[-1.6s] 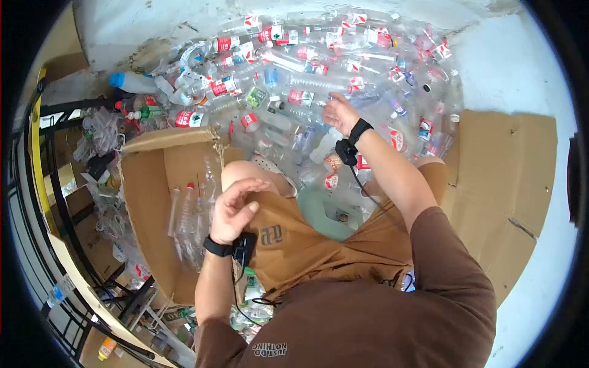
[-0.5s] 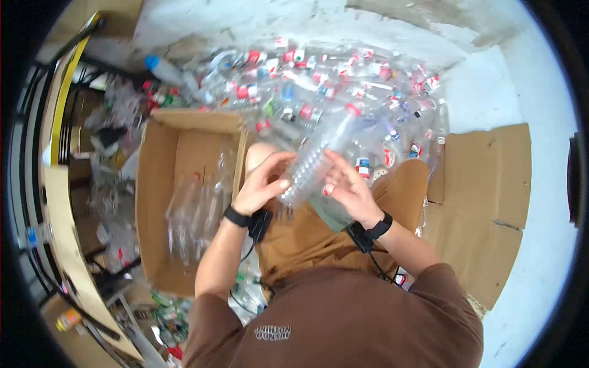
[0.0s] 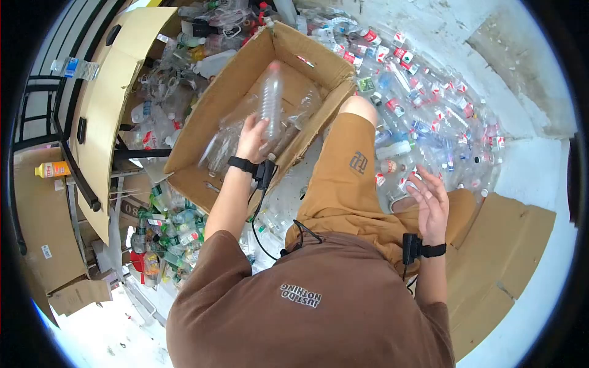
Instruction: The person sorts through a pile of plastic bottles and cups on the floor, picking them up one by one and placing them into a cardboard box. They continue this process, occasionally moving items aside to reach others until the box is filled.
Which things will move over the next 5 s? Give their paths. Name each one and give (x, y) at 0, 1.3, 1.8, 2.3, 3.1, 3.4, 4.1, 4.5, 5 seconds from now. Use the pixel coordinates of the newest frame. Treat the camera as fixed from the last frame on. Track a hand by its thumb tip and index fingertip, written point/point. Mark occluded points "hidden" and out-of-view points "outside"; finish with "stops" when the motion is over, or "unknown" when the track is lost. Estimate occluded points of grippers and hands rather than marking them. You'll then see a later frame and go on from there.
clear ribbed bottle with red cap: (270, 103) (251, 121) stops
clear smooth plastic bottle: hidden hidden hidden (449, 136) (381, 139) (262, 116) (278, 135) hidden hidden
left hand: (271, 121)/(267, 113) (356, 139)/(366, 116) (361, 130)/(369, 110) (364, 124)/(371, 104) (383, 158)/(386, 123) (267, 114)/(271, 117) (275, 146)/(265, 131) (316, 113)/(317, 105) (367, 137)/(374, 123)
right hand: (427, 192)/(425, 172) (425, 164)/(419, 162) (445, 133)/(445, 144) (448, 129)/(441, 134) (387, 190)/(397, 154) (429, 191)/(423, 176) (428, 194)/(423, 182) (430, 188)/(424, 178) (432, 165)/(427, 162)

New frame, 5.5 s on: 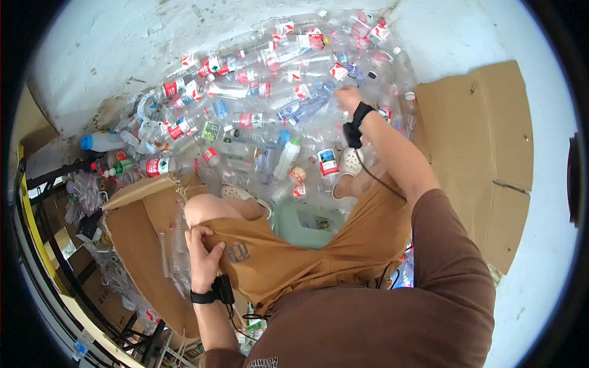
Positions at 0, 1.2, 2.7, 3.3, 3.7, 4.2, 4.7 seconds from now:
long clear bottle with white cap: (333, 110) (307, 141) (168, 238) (167, 215) stops
left hand: (221, 247)/(209, 235) (221, 250)/(211, 235) (169, 252)/(163, 256) (175, 255)/(168, 249) (195, 283)/(182, 271) (193, 286)/(181, 275) (226, 265)/(220, 246)
right hand: (333, 91)/(338, 90) (354, 148)/(352, 134) (323, 269)/(311, 251) (326, 268)/(314, 252) (341, 269)/(328, 257) (337, 251)/(326, 243) (293, 155)/(292, 152)

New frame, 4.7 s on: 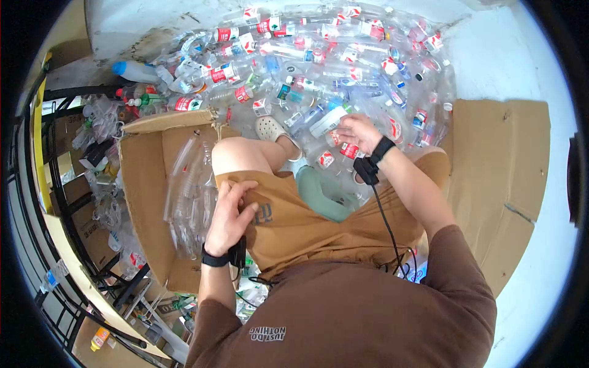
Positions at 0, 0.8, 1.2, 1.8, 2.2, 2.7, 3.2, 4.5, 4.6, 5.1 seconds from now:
clear grey-tinted bottle with white cap: hidden (325, 86) (303, 112) (175, 187) (198, 203) stops
clear pale blue bottle: hidden hidden hidden hidden hidden hidden hidden (343, 68) (341, 69) (282, 135)
left hand: (253, 208)/(254, 185) (253, 173)/(252, 146) (262, 196)/(255, 164) (193, 222)/(172, 206) (209, 224)/(192, 219) (207, 230)/(189, 220) (229, 187)/(223, 162) (252, 155)/(250, 128) (253, 153)/(252, 126) (265, 186)/(249, 144)
right hand: (341, 121)/(339, 120) (337, 111)/(342, 94) (318, 152)/(312, 136) (298, 229)/(289, 200) (356, 213)/(348, 198) (346, 200)/(337, 188) (354, 147)/(348, 145) (334, 70)/(344, 62) (335, 76)/(343, 66) (292, 184)/(285, 136)

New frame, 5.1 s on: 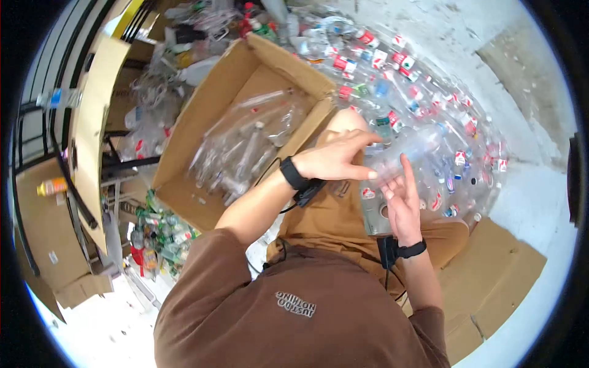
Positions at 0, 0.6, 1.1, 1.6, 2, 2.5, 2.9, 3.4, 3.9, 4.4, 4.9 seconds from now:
clear pale blue bottle: (408, 153) (236, 130) (229, 153) hidden hidden hidden hidden hidden hidden hidden hidden
clear ribbed bottle with red cap: (450, 141) (450, 141) (450, 141) (450, 141) (450, 141) (448, 133) (438, 141) (426, 151) (389, 158) (246, 118) (236, 110)
left hand: (372, 176)/(377, 138) (236, 156)/(223, 145) (227, 172)/(215, 159) (295, 142)/(295, 119) (354, 182)/(369, 153) (355, 167)/(371, 145) (356, 164)/(372, 143) (358, 170)/(376, 147) (349, 227)/(368, 180) (245, 148)/(243, 137) (231, 129)/(221, 127)
right hand: (390, 189)/(402, 155) (390, 228)/(391, 203) (400, 226)/(399, 205) (415, 206)/(412, 196) (433, 166)/(430, 165) (463, 146)/(475, 143) (450, 156)/(459, 151) (427, 164)/(427, 168) (355, 229)/(369, 188) (377, 208)/(374, 189) (406, 224)/(402, 212)

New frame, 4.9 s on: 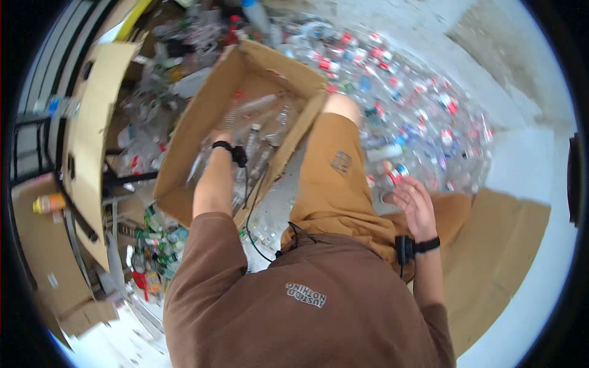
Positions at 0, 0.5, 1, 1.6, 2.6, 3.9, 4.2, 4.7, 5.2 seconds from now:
clear ribbed bottle with red cap: (230, 117) (248, 93) stops
purple-tinted bottle with blue cap: (421, 137) (421, 137) (421, 137) (421, 136) (419, 138) (245, 112) (264, 101) stops
left hand: (228, 133)/(218, 133) (320, 128)/(325, 113) (347, 135)/(354, 120) (352, 131)/(359, 116) (346, 139)/(352, 121) (227, 127)/(221, 122) (297, 113)/(299, 102) (349, 133)/(358, 121) (354, 120)/(361, 108)
right hand: (412, 188)/(406, 179) (411, 182)/(405, 178) (423, 155)/(429, 159) (415, 127)/(420, 129) (426, 153)/(434, 134) (425, 188)/(414, 178) (423, 186)/(412, 178) (416, 137)/(411, 138) (406, 101)/(409, 92)

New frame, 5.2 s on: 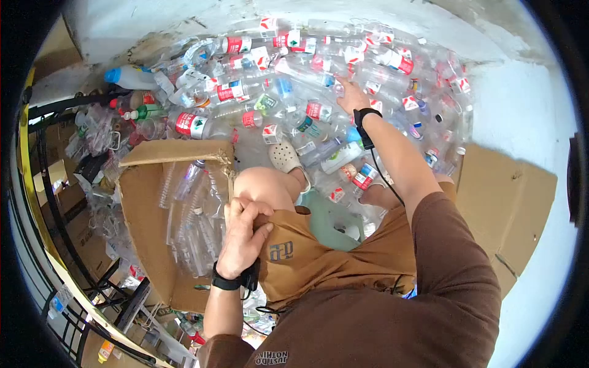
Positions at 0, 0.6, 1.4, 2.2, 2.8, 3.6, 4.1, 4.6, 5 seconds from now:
clear smooth bottle with red cap: (339, 97) (350, 106) (195, 233) hidden hidden hidden hidden hidden hidden
large clear bottle with yellow cap: hidden hidden hidden hidden (405, 102) (390, 77) (381, 107) (304, 306) (186, 271)
left hand: (267, 228)/(268, 213) (265, 229)/(264, 214) (197, 257)/(180, 240) (189, 229)/(175, 218) (272, 243)/(271, 229) (271, 225)/(268, 209) (272, 231)/(271, 215) (295, 311)/(281, 266) (200, 275)/(185, 251)
right hand: (340, 97)/(340, 80) (371, 119)/(373, 108) (370, 299)/(363, 267) (371, 269)/(363, 252) (380, 155)/(375, 148) (367, 77)/(379, 72) (377, 120)/(383, 98) (328, 298)/(325, 263) (326, 297)/(314, 276)

